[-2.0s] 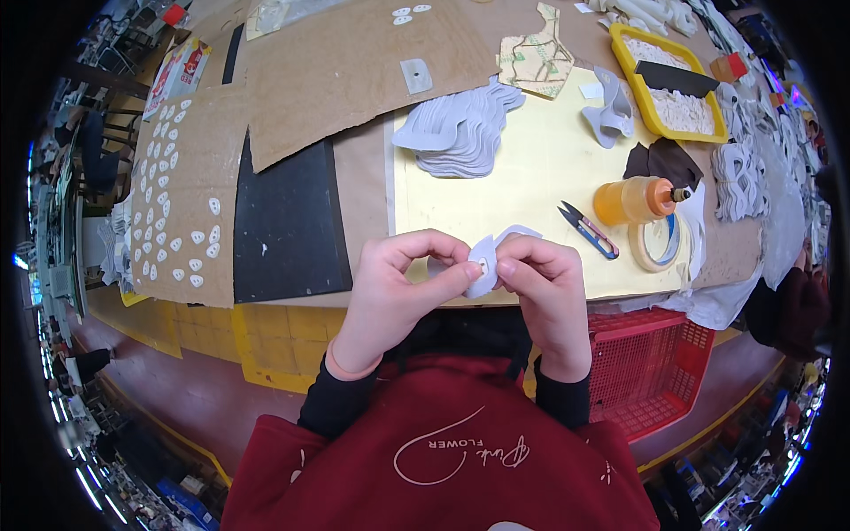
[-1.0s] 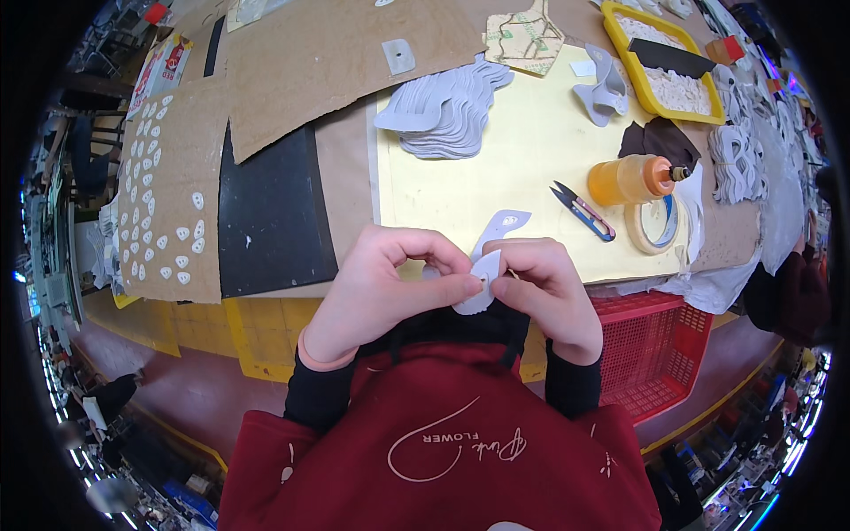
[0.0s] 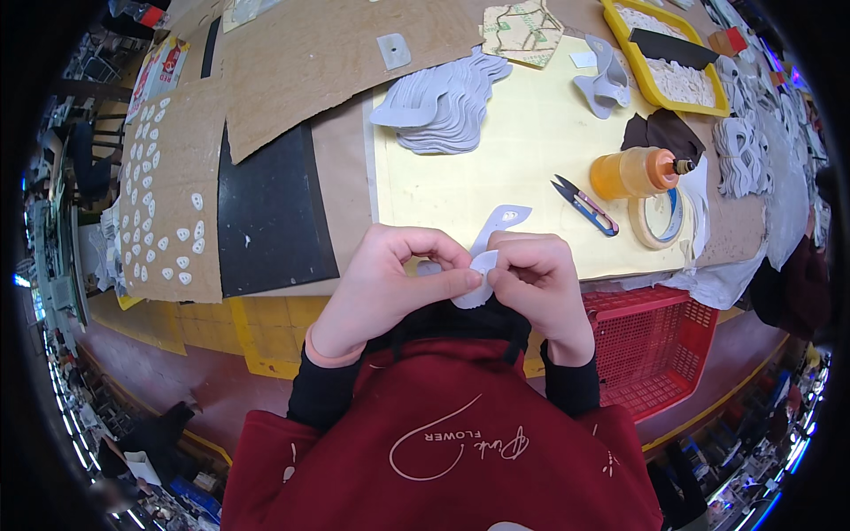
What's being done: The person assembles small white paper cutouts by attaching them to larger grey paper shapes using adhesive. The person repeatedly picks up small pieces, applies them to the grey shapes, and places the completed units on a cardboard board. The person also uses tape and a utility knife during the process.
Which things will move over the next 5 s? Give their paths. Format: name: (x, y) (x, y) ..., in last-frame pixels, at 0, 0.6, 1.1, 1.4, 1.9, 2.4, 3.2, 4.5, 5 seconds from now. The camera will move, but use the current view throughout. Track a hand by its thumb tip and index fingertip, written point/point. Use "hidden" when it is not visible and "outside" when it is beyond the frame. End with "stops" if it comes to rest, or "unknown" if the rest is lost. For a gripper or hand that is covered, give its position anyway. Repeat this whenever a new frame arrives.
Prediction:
grey U-shaped cutout with white inserts: (481, 272) (471, 254) (473, 257) (472, 255) (465, 259) (447, 243) outside (620, 80) (620, 80)
grey U-shaped cutout: hidden hidden hidden hidden hidden hidden hidden (436, 99) (452, 206)
left hand: (469, 282)/(468, 274) (460, 242)/(465, 236) (464, 255)/(462, 256) (465, 251)/(458, 254) (455, 244)/(454, 252) (426, 220)/(443, 233) (325, 193)/(328, 178) (383, 113)/(394, 93) (441, 268)/(457, 247)
right hand: (487, 275)/(498, 287) (498, 236)/(488, 237) (480, 250)/(481, 251) (478, 248)/(480, 250) (476, 253)/(473, 253) (444, 268)/(438, 241) (718, 25)/outside (486, 270)/(470, 245) (518, 261)/(507, 237)

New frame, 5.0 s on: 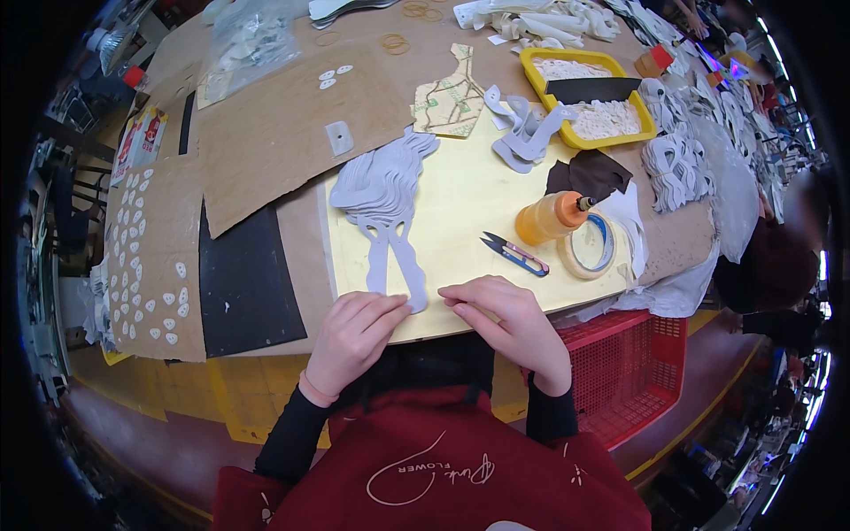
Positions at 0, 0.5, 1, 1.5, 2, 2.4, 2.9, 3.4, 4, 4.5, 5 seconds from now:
left hand: (394, 324)/(405, 304) (413, 345)/(412, 301) (375, 308)/(379, 288) (366, 308)/(374, 295) (362, 312)/(371, 299) (363, 311)/(371, 299) (364, 313)/(373, 300) (365, 314)/(375, 298) (364, 313)/(373, 300) (370, 315)/(377, 299) (274, 301)/(270, 284)
right hand: (457, 310)/(445, 291) (447, 324)/(432, 304) (584, 111)/(585, 104) (578, 120)/(566, 114) (566, 132)/(557, 118) (556, 134)/(546, 122) (532, 115)/(515, 104) (522, 129)/(510, 116) (546, 106)/(539, 87) (773, 402)/(802, 339) unknown

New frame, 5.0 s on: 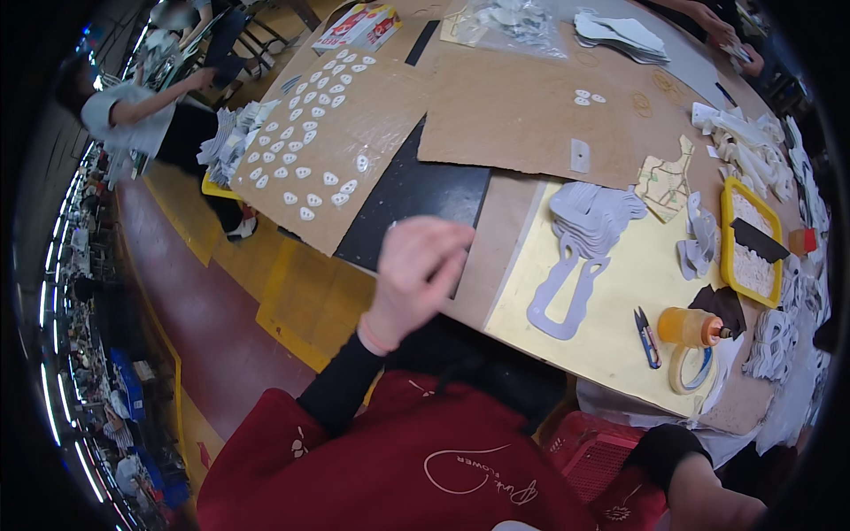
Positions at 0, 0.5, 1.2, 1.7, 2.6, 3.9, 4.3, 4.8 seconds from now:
grey U-shaped cutout: (567, 293) (567, 293) (567, 293) (567, 293) (567, 293) (567, 293) (570, 302) (541, 305)
small white oval cutout: (363, 163) (363, 163) (363, 163) (360, 165) (357, 165) (609, 323) (606, 322) (592, 308)
left hand: (451, 250)/(463, 235) (363, 184)/(354, 159) (361, 189)/(355, 162) (353, 177)/(352, 156) (355, 164)/(354, 152) (577, 316)/(582, 283) (575, 292)/(587, 261) (528, 350)/(539, 329)

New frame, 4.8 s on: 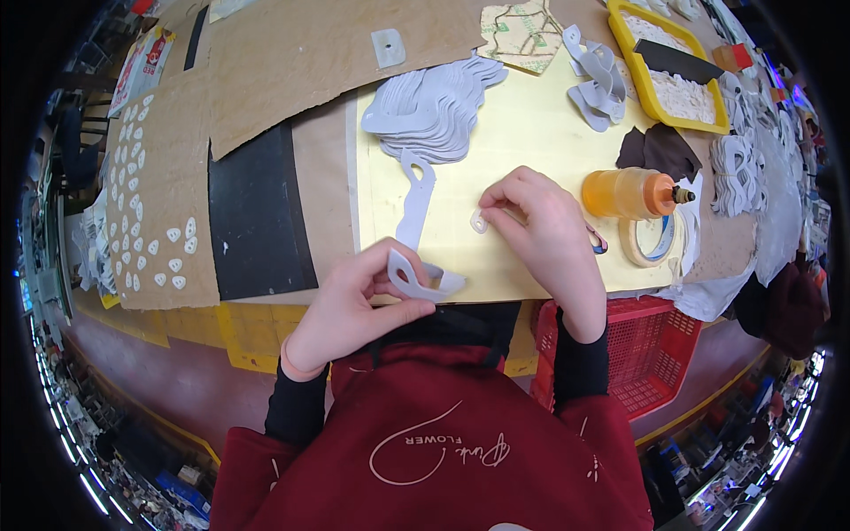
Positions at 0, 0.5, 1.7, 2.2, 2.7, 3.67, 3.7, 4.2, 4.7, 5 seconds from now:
grey U-shaped cutout: (416, 246) (427, 223) (428, 223) (430, 322) (470, 283) (482, 275) stops
left hand: (424, 306)/(424, 276) (465, 280)/(482, 230) (458, 285)/(463, 263) (428, 302)/(438, 294) (463, 245)/(461, 221) (459, 240)/(456, 238) (460, 238)/(456, 237) stops
right hand: (492, 212)/(493, 203) (494, 214)/(494, 202) (513, 252)/(516, 222) (526, 266)/(531, 242) (496, 260)/(506, 240) (488, 261)/(490, 249) (488, 259)/(490, 248) (486, 254)/(490, 241) stops

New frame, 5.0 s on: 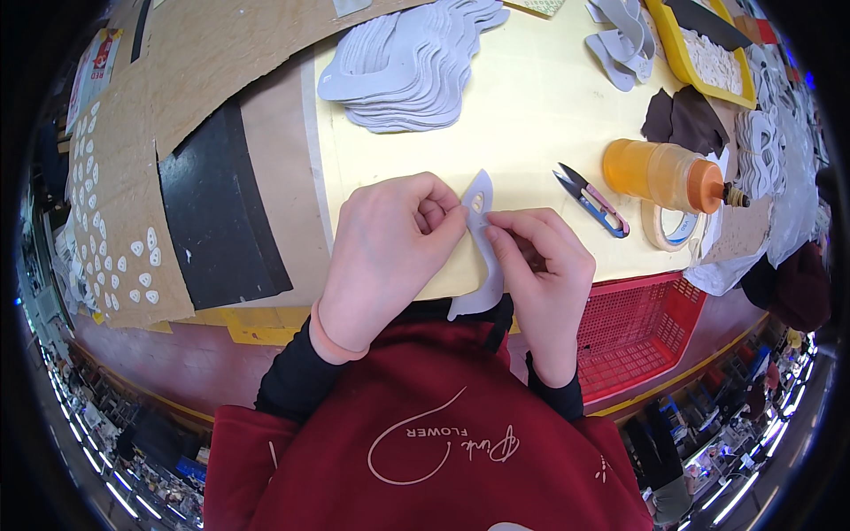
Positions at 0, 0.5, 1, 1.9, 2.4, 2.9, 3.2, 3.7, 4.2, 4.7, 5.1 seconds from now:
left hand: (456, 212)/(445, 214) (460, 213)/(450, 204) (466, 214)/(466, 179) (461, 210)/(446, 189) (465, 210)/(451, 183) (463, 211)/(451, 183) (457, 198)/(451, 184) (458, 195)/(453, 194) (461, 192)/(454, 190) (464, 187)/(459, 180) (462, 187)/(458, 184)
right hand: (491, 231)/(494, 218) (494, 227)/(495, 212) (495, 223)/(494, 210) (496, 222)/(491, 209) (492, 216)/(494, 205) (488, 212)/(495, 206) (489, 211)/(495, 204) (488, 212)/(492, 204) (487, 212)/(491, 204) (486, 213)/(490, 201) (488, 215)/(487, 190)

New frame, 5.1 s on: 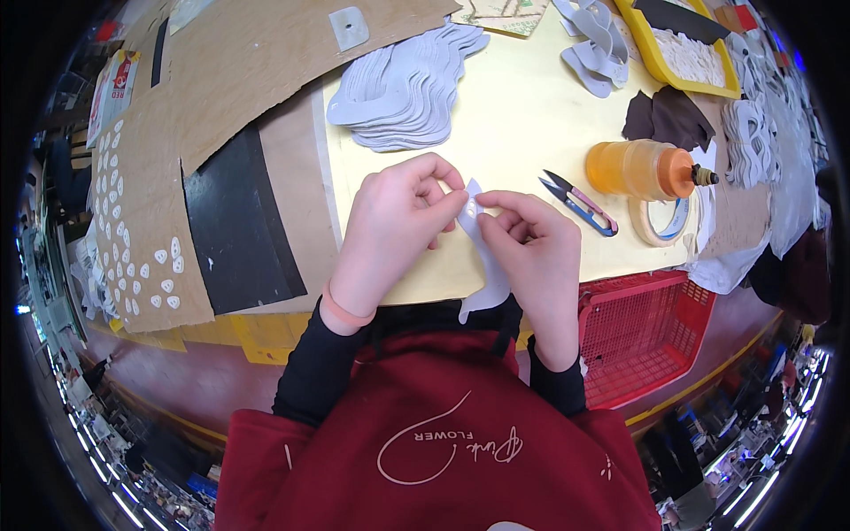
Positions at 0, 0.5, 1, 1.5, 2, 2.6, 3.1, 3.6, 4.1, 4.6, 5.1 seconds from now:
left hand: (458, 198)/(456, 196) (465, 195)/(461, 194) (451, 212)/(458, 197) (450, 238)/(469, 217) (443, 240)/(463, 214) (444, 245)/(465, 219) (442, 243)/(468, 214) (466, 232)/(459, 180) (455, 225)/(469, 180) (458, 209)/(470, 186) (440, 226)/(441, 209)
right hand: (484, 223)/(482, 200) (491, 215)/(480, 198) (508, 200)/(486, 199) (486, 234)/(485, 207) (495, 208)/(502, 205) (483, 216)/(496, 226) (489, 215)/(499, 225) (523, 202)/(529, 201) (503, 228)/(508, 196) (503, 227)/(508, 201) (475, 245)/(478, 218)

